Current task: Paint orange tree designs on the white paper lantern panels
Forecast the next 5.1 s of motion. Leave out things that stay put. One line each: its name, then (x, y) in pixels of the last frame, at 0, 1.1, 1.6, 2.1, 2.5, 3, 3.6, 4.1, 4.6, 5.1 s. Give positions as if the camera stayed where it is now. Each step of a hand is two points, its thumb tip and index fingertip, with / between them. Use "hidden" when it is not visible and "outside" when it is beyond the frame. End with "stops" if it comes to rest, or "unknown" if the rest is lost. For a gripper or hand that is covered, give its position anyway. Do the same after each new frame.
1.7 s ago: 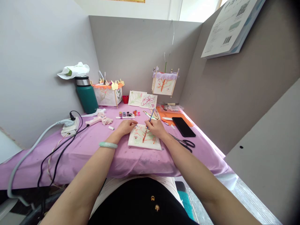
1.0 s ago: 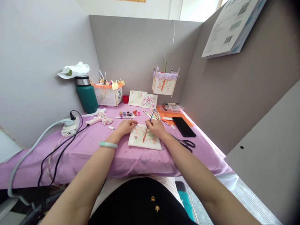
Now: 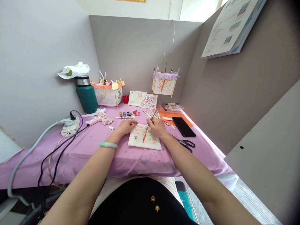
blue paintbrush: (152, 117) (153, 117) (153, 117) (153, 117) (152, 119) (151, 121) (151, 122) (151, 122) stops
right hand: (148, 119)/(148, 124) (148, 119)/(149, 124) (149, 119)/(149, 124) (148, 119)/(148, 123) (146, 122)/(145, 126) (145, 124)/(144, 125) (145, 124)/(143, 125) (145, 124)/(143, 127) (143, 126)/(141, 127) (144, 125)/(140, 125)

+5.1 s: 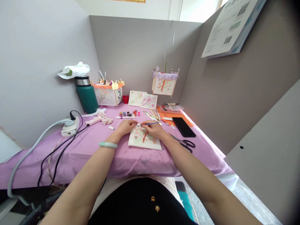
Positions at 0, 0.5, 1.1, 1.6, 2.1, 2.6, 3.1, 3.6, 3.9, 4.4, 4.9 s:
blue paintbrush: (150, 124) (149, 124) (149, 123) (151, 121) (150, 121) (151, 120) (151, 119) (152, 118) (152, 118) stops
right hand: (144, 126)/(140, 126) (143, 126)/(141, 127) (143, 125)/(145, 131) (145, 123)/(144, 126) (144, 124)/(145, 129) (146, 121)/(146, 125) (146, 121)/(146, 127) (148, 119)/(149, 124) (148, 119)/(149, 125) (149, 118)/(151, 124) (151, 117)/(151, 121)

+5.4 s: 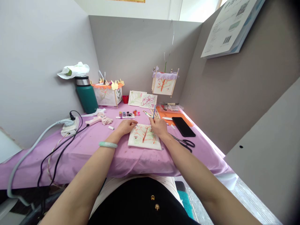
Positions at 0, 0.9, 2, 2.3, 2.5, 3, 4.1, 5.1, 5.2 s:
blue paintbrush: (154, 117) (155, 116) (154, 118) (159, 116) (162, 116) (161, 118) (161, 117) (162, 116) (162, 115)
white paper panel with orange tree: (144, 137) (144, 137) (140, 128) (139, 127) (140, 127) (140, 128) (141, 128) (142, 129) (140, 131)
left hand: (135, 124)/(138, 123) (135, 124)/(138, 124) (129, 116)/(131, 113) (129, 115)/(131, 112) (127, 113)/(129, 112) (129, 116)/(131, 116) (129, 114)/(129, 121) stops
right hand: (150, 118)/(152, 122) (152, 117)/(153, 120) (148, 118)/(146, 121) (154, 114)/(151, 114) (157, 113)/(154, 113) (153, 115)/(151, 117) (155, 116)/(152, 119) (155, 116)/(154, 120) (155, 117)/(154, 122)

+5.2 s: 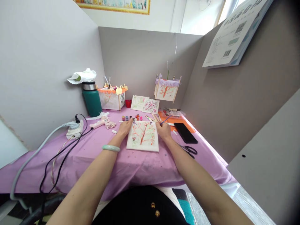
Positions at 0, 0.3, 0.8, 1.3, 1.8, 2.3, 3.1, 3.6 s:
blue paintbrush: (165, 121) (162, 121) (165, 123) (148, 122) (148, 126) (148, 126) (147, 127) (149, 125)
left hand: (133, 119)/(132, 127) (133, 118)/(131, 126) (135, 112)/(134, 120) (136, 116)/(134, 122) stops
right hand: (158, 122)/(157, 127) (156, 123)/(156, 129) (157, 120)/(155, 120) (145, 122)/(144, 127) (145, 125)/(142, 131) (145, 125)/(143, 130) (143, 128)/(142, 133) (145, 126)/(144, 132)

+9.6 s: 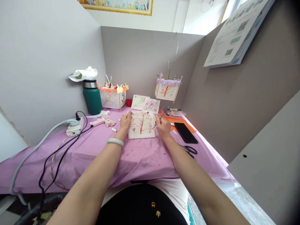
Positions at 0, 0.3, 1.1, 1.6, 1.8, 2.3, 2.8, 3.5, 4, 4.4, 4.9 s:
right hand: (157, 118)/(157, 124) (156, 118)/(157, 125) (157, 118)/(157, 124) (158, 117)/(156, 120) (158, 117)/(155, 118) (157, 117)/(155, 117) (158, 117)/(156, 121) (155, 118)/(156, 125) (153, 120)/(152, 123) (151, 121)/(149, 124) (155, 119)/(152, 120)

